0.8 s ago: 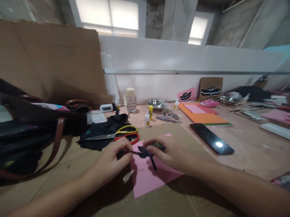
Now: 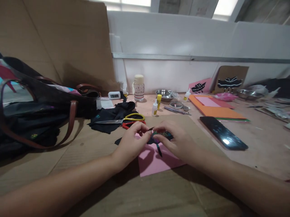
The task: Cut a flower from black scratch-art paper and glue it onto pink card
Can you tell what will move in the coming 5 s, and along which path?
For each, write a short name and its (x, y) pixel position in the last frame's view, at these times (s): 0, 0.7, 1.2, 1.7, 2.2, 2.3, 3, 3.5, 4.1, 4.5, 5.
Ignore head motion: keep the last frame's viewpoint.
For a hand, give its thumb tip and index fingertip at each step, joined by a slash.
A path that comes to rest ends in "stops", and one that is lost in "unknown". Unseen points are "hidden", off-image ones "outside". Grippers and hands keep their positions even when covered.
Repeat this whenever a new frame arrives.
left hand: (151, 131)/(149, 135) (151, 135)/(153, 138) (143, 132)/(147, 131) (147, 146)/(151, 142) (147, 146)/(148, 143) (147, 144)/(148, 144) (144, 144)/(145, 144) (142, 143)/(144, 144) (143, 143)/(144, 145) (142, 139)/(145, 141) (141, 140)/(146, 143)
right hand: (154, 133)/(154, 134) (154, 130)/(153, 134) (157, 129)/(156, 131) (155, 137)/(154, 137) (156, 135)/(153, 132) (156, 135)/(152, 131) (156, 135)/(152, 133) (156, 137)/(151, 135) (155, 160)/(151, 162) (153, 162)/(153, 164) (154, 165)/(158, 169)

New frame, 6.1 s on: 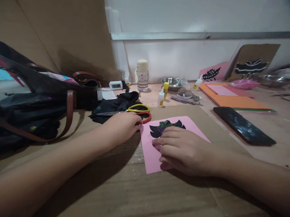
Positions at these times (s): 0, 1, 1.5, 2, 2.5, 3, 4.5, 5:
left hand: (140, 125)/(141, 128) (141, 138)/(142, 137) (139, 139)/(142, 141) (137, 139)/(142, 141) (141, 140)/(143, 142) (143, 138)/(143, 139) (156, 146)/(157, 146) (160, 135)/(165, 136)
right hand: (158, 161)/(156, 156) (157, 161)/(155, 159) (156, 162)/(154, 160) (157, 163)/(154, 160) (157, 158)/(153, 155) (158, 144)/(155, 144) (190, 143)/(180, 143) (186, 143)/(177, 147)

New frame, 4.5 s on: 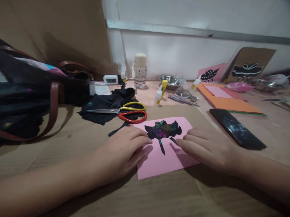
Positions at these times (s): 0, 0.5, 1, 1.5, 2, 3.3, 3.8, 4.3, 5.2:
thin black strip with gold glitter: (174, 140) (170, 146) stops
left hand: (150, 149)/(152, 149) (155, 136)/(160, 137) (156, 132)/(159, 139) (153, 134)/(163, 138) (161, 148)/(171, 139) (162, 152)/(168, 137) (159, 150)/(169, 141) (160, 150)/(170, 140) (161, 154)/(167, 136)
right hand: (186, 148)/(176, 147) (183, 147)/(172, 150) (182, 137)/(171, 148) (180, 138)/(172, 149) (180, 145)/(171, 148) (184, 142)/(171, 146) (186, 145)/(171, 145) (187, 145)/(170, 144) (183, 152)/(177, 160)

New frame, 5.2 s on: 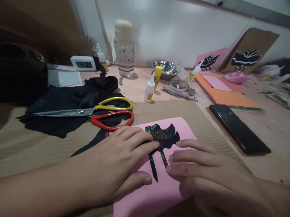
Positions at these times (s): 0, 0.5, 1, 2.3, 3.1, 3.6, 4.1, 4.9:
thin black strip with gold glitter: (164, 159) (166, 165) stops
left hand: (152, 179)/(160, 148) (152, 177)/(164, 154) (164, 198)/(172, 165) outside/(176, 179) (170, 212)/(169, 193) unknown
right hand: (185, 180)/(176, 193) (195, 164)/(190, 178) (183, 132)/(175, 134) (164, 113)/(160, 114) (169, 106)/(166, 106) stops

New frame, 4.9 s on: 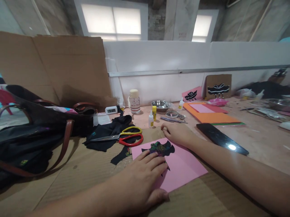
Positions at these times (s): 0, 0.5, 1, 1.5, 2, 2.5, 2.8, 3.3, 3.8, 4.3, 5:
small black glittery scrap: (121, 156) (121, 156) (121, 156) (121, 156) (121, 156) (121, 156) (121, 156) (121, 156) (124, 151) (110, 138) (114, 166)
left hand: (172, 199)/(171, 168) (171, 198)/(171, 167) (171, 197)/(170, 167) (133, 150)/(136, 149) (124, 153)/(127, 153) (98, 134)/(100, 132) (96, 132)/(95, 128) (90, 128)/(93, 122) (121, 154)/(123, 155) (107, 134)/(110, 137) (115, 146)/(119, 145)
right hand: (166, 128)/(163, 129) (165, 128)/(164, 130) (165, 128)/(164, 130) (165, 129)/(163, 129) (168, 126)/(167, 127) (172, 125)/(176, 130) stops

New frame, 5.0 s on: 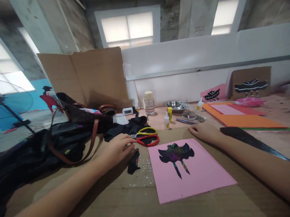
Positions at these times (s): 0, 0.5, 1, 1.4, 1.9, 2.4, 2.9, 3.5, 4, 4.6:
left hand: (133, 144)/(136, 144) (135, 148)/(128, 154) (132, 149)/(126, 151) (132, 149)/(128, 152) (133, 150)/(129, 153) (134, 150)/(128, 153) (134, 149)/(128, 152) (132, 150)/(127, 153) (136, 149)/(134, 152) (162, 195)/(175, 173)
right hand: (189, 128)/(192, 134) (187, 129)/(192, 133) (197, 121)/(198, 118) (201, 120)/(195, 119) (192, 117)/(194, 116) (188, 117)/(189, 116) (187, 117)/(188, 115) (188, 114)/(189, 112) (184, 110)/(187, 115) (188, 133)/(193, 139)

